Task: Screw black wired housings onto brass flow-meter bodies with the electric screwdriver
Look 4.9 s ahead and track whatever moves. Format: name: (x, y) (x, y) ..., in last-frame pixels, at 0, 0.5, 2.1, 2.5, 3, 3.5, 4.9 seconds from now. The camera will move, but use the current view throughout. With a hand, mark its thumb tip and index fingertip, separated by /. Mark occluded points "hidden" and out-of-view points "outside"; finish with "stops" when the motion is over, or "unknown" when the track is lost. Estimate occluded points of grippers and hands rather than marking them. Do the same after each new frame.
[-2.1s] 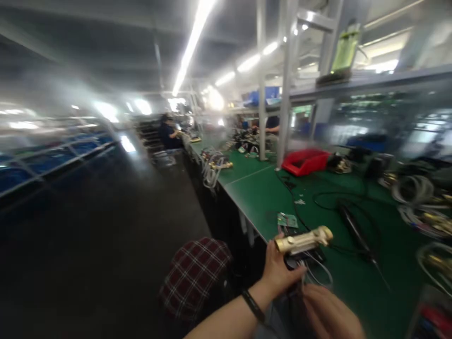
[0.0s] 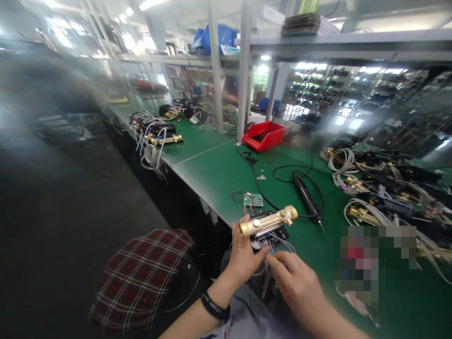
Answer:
left hand: (267, 245)/(254, 221) (266, 243)/(252, 221) (255, 233)/(255, 215) (268, 249)/(255, 215) (267, 246)/(255, 217) (267, 249)/(255, 217) (260, 252)/(264, 250)
right hand: (276, 267)/(265, 256) (281, 264)/(272, 260) (255, 158)/(257, 156) (283, 234)/(283, 239) (265, 263)/(255, 260) (271, 249)/(263, 244) (264, 178)/(267, 179)

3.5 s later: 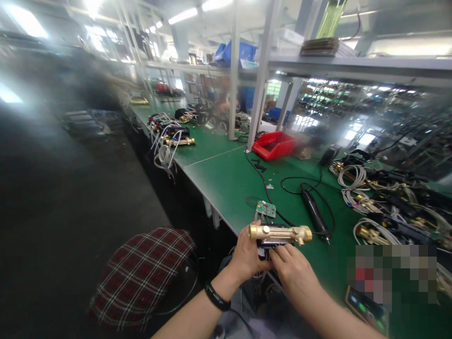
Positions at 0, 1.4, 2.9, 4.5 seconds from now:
left hand: (272, 261)/(262, 226) (265, 264)/(269, 262) (264, 264)/(270, 263) (270, 261)/(282, 255)
right hand: (276, 262)/(268, 256) (272, 187)/(275, 189) (276, 253)/(276, 251) unknown

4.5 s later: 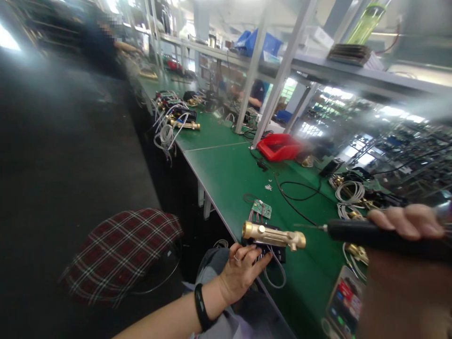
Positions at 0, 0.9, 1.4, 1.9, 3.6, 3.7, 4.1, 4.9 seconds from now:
black electric screwdriver: hidden (313, 214) (313, 212) (308, 211) hidden hidden (368, 240) hidden
left hand: (259, 261)/(273, 257) (262, 263)/(272, 257) (261, 262)/(272, 256) (261, 263)/(272, 258) (275, 187)/(273, 187) (273, 182)/(271, 182) (226, 215)/(227, 213) (260, 279)/(257, 278)

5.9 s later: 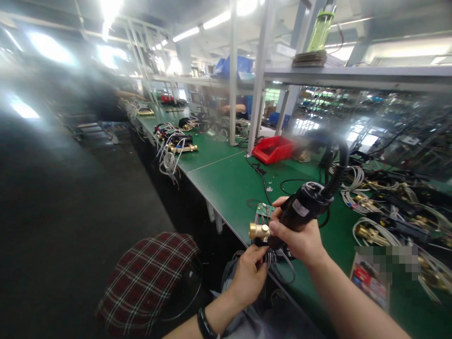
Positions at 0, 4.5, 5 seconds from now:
brass flow meter with black wired housing: (267, 234) (236, 171) (236, 171)
brass flow meter with black wired housing: hidden (411, 302) (421, 338)
black electric screwdriver: (297, 213) (327, 208) (327, 208)
left hand: (263, 265)/(274, 251) (405, 300)/(402, 299) outside
right hand: (271, 224)/(275, 206) outside outside/(450, 331)

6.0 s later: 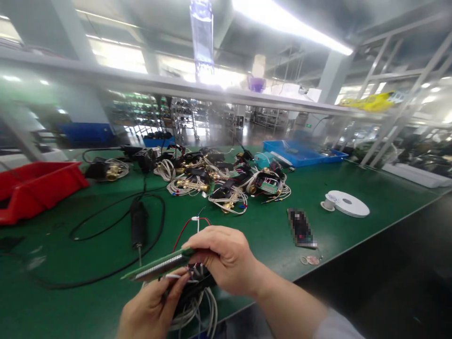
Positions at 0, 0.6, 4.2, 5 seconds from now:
right hand: (196, 252)/(183, 251) (184, 225)/(179, 221) (330, 240)/(326, 236) (332, 235)/(327, 230)

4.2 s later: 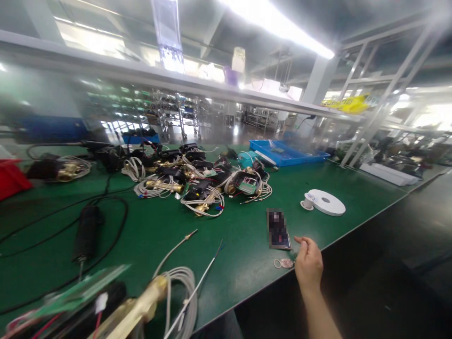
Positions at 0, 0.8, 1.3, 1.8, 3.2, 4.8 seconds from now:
right hand: (303, 243)/(300, 239) (304, 239)/(300, 234) (214, 294)/(208, 284) outside outside (167, 322)/(160, 325)

